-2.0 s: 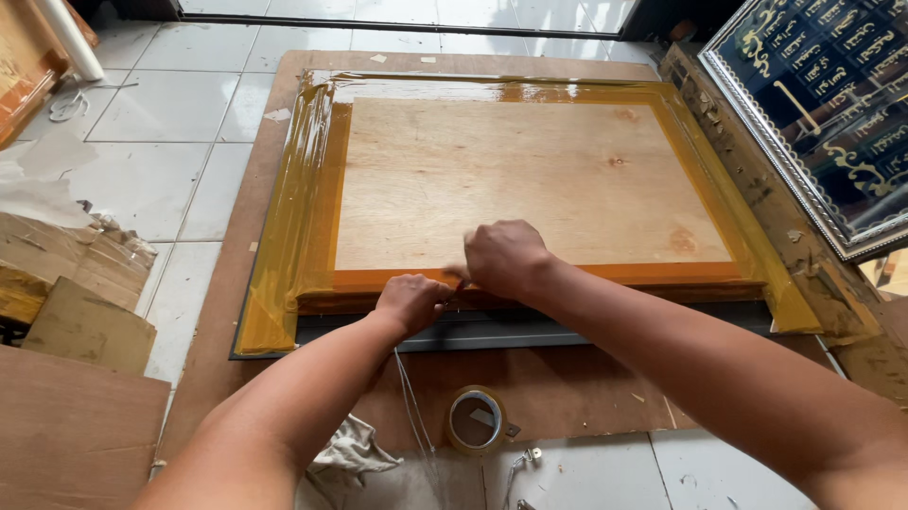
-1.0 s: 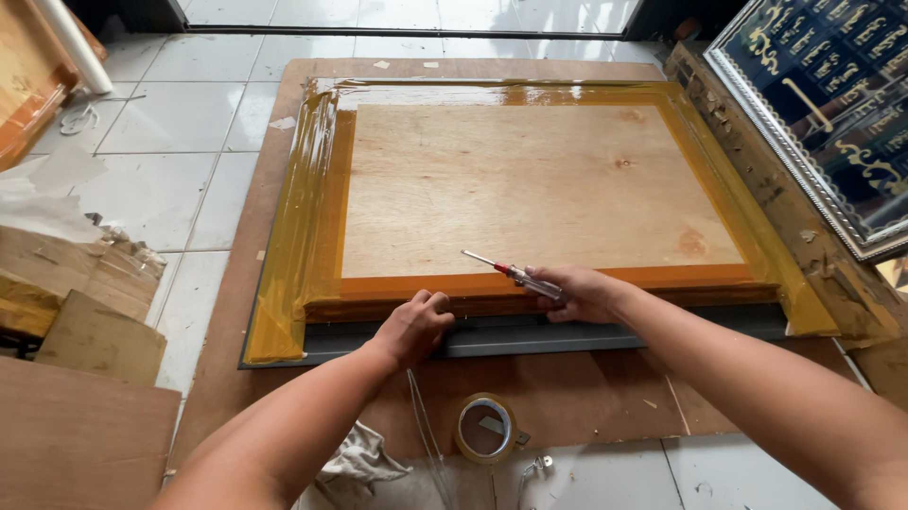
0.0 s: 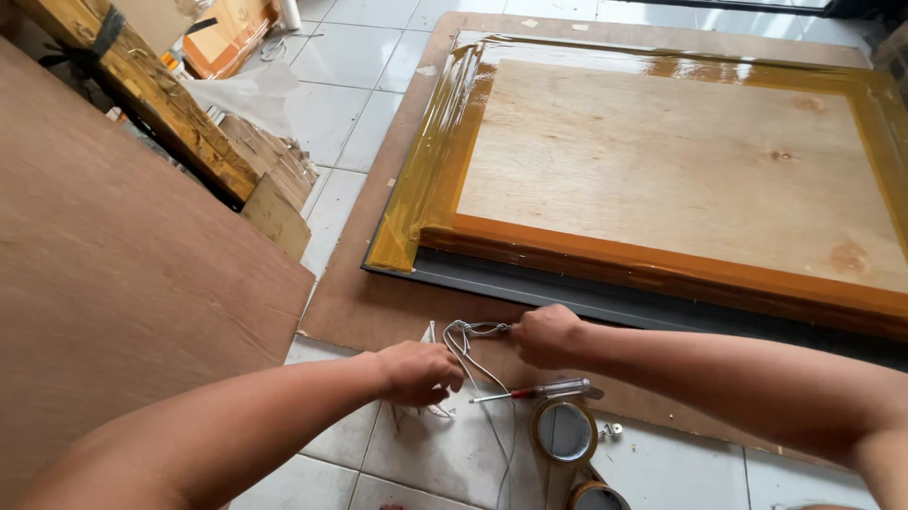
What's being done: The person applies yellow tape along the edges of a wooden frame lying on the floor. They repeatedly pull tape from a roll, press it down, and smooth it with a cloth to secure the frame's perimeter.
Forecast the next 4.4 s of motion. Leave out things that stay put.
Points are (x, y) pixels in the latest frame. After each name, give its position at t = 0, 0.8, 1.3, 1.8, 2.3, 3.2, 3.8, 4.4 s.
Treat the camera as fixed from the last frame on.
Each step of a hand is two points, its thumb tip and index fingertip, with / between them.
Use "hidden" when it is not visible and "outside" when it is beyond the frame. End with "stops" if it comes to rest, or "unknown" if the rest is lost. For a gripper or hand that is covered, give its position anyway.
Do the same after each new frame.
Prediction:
yellow tape roll: (565, 432) (587, 373) (337, 273) (429, 257) (604, 234) (693, 254) (672, 251) (670, 275)
white cloth: (423, 397) (423, 397) (423, 397) (484, 299) (628, 366) stops
white cord: (474, 354) (491, 376) stops
left hand: (443, 394)/(452, 391) (544, 376)/(548, 356) (343, 297)/(330, 290) (433, 283)/(428, 269) (596, 256)/(594, 247) (699, 268)/(704, 251) (672, 284)/(674, 263) (693, 324)/(712, 300)
right hand: (527, 350)/(533, 343) (587, 339)/(581, 351) (435, 391)/(391, 385) (466, 291)/(468, 282) (629, 243)/(642, 214) (859, 260)/(853, 264) outside outside

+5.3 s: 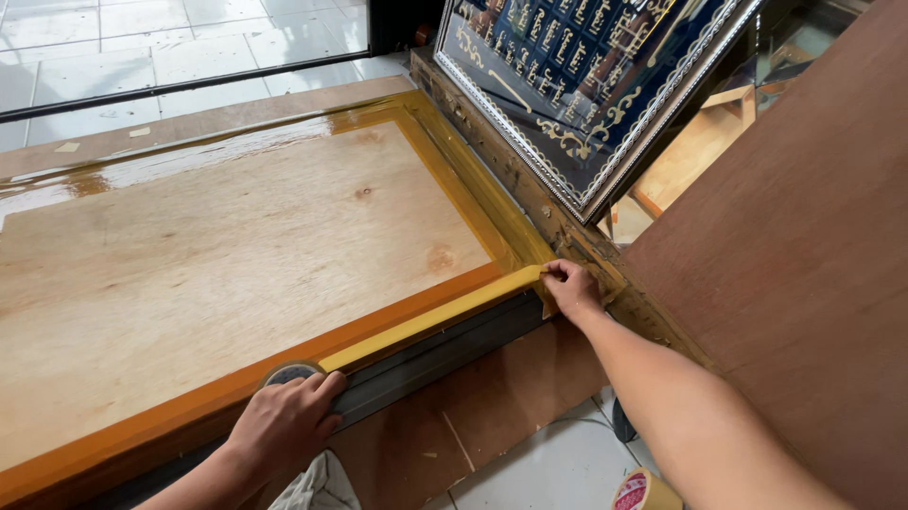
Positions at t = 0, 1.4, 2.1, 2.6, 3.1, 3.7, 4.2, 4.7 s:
yellow tape roll: (295, 384) (298, 387) (203, 448) outside outside outside outside outside
left hand: (335, 421)/(336, 391) (339, 422)/(337, 399) (225, 473)/(244, 431) outside outside outside outside outside
right hand: (542, 275)/(541, 273) (531, 273)/(529, 267) (479, 248)/(463, 229) (42, 416)/(10, 416) outside outside outside outside

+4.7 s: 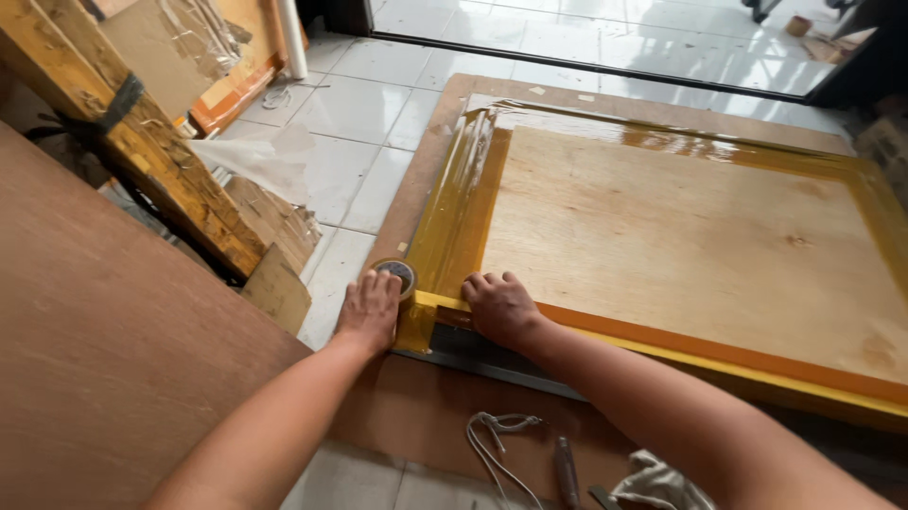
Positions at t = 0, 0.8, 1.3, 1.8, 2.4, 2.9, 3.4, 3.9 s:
yellow tape roll: (393, 280) (402, 290) (397, 289) (399, 287) (401, 297) (400, 294) (400, 287) (382, 306)
small cutter blade: (603, 497) (502, 395) (448, 341) (426, 327) (419, 321) (421, 321) (420, 325) (415, 315)
left hand: (392, 312)/(394, 287) (596, 432)/(601, 424) (405, 320)/(410, 253) (393, 312)/(418, 280) (402, 324)/(420, 286) (399, 328)/(400, 279) (395, 306)/(397, 261) (377, 337)/(384, 290)
right hand: (457, 315)/(472, 291) (603, 507)/(620, 502) (448, 343)/(448, 335) (427, 321)/(427, 325) (417, 316)/(419, 316) (415, 317)/(415, 316) (419, 320)/(416, 320) (413, 314)/(410, 312)

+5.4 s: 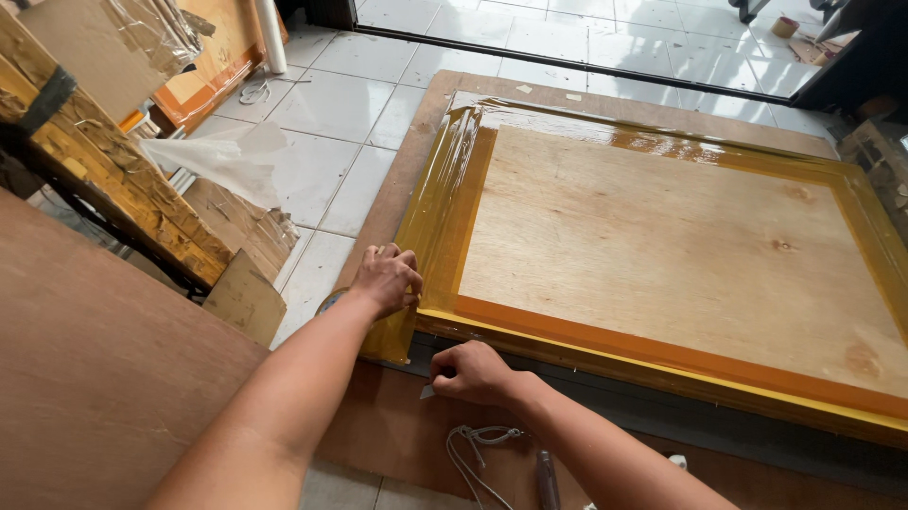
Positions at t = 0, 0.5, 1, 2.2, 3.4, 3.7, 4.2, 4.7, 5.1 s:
white cloth: (677, 462) (677, 462) (677, 462) (677, 462) (677, 462) (677, 462) (677, 462) outside (756, 428)
small cutter blade: (427, 391) (426, 374) (425, 377) (762, 297) hidden hidden hidden hidden hidden
left hand: (415, 299)/(414, 297) (410, 295)/(412, 296) (427, 307)/(419, 301) (784, 309)/(765, 316) outside outside/(902, 438) (799, 421)/(788, 416) (529, 414)/(529, 406) (530, 393)/(530, 385)
right hand: (434, 382)/(434, 385) (434, 366)/(433, 368) (433, 369)/(432, 371) (776, 327)/(774, 311) outside outside outside (653, 503)/outside (747, 392)/(755, 397)

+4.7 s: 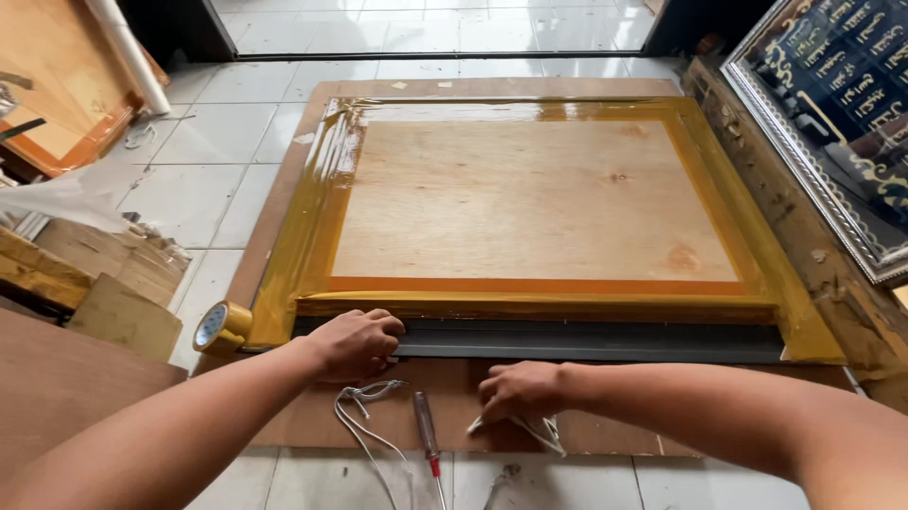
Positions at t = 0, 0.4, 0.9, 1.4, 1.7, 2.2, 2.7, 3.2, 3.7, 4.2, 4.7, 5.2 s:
white cloth: (531, 426) (593, 336) (430, 331) (329, 328) (319, 324) (507, 327) (331, 330) (491, 326) (555, 327) (738, 330) (711, 337) (596, 323)
left hand: (384, 364)/(386, 359) (387, 348)/(385, 341) (306, 322)/(305, 317) (249, 334)/(246, 329) (250, 333)/(249, 329) (303, 309)/(306, 301) (280, 326)/(281, 318) (354, 316)/(354, 307) (460, 327)/(470, 317) (549, 334)/(554, 327) (559, 331)/(563, 321) (492, 305)/(499, 297)
right hand: (503, 416)/(478, 428) (569, 305)/(574, 308) (412, 306)/(416, 309) (308, 300)/(296, 295) (306, 295)/(280, 285) (494, 306)/(456, 288) (321, 310)/(296, 296) (468, 301)/(438, 291) (556, 319)/(525, 293) (757, 334)/(740, 287) (734, 327)/(738, 294) (596, 292)/(585, 282)

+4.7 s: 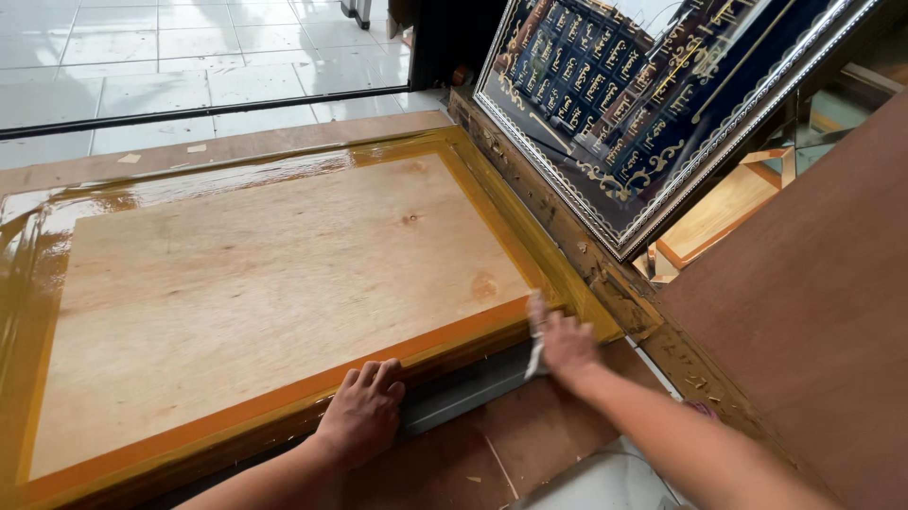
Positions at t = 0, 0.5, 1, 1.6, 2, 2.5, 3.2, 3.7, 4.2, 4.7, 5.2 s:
yellow tape roll: outside outside outside outside (69, 451) (262, 395) (379, 339) (360, 359) (365, 350) (372, 352) (373, 351)
white cloth: (536, 340) (437, 371) outside outside outside outside outside hidden hidden hidden hidden
left hand: (394, 411)/(395, 396) (304, 420)/(312, 404) outside outside outside (226, 439)/(212, 445) (374, 382)/(363, 320) (361, 371)/(358, 322) (380, 352)/(377, 328) (393, 355)/(378, 339) (391, 353)/(375, 337)
right hand: (547, 335)/(540, 304) (416, 357)/(402, 350) outside outside (49, 491)/(35, 429) (256, 379)/(272, 362) (410, 317)/(410, 318) (571, 270)/(574, 272) (559, 285)/(564, 292) (562, 283)/(569, 295) (563, 303)/(562, 291)

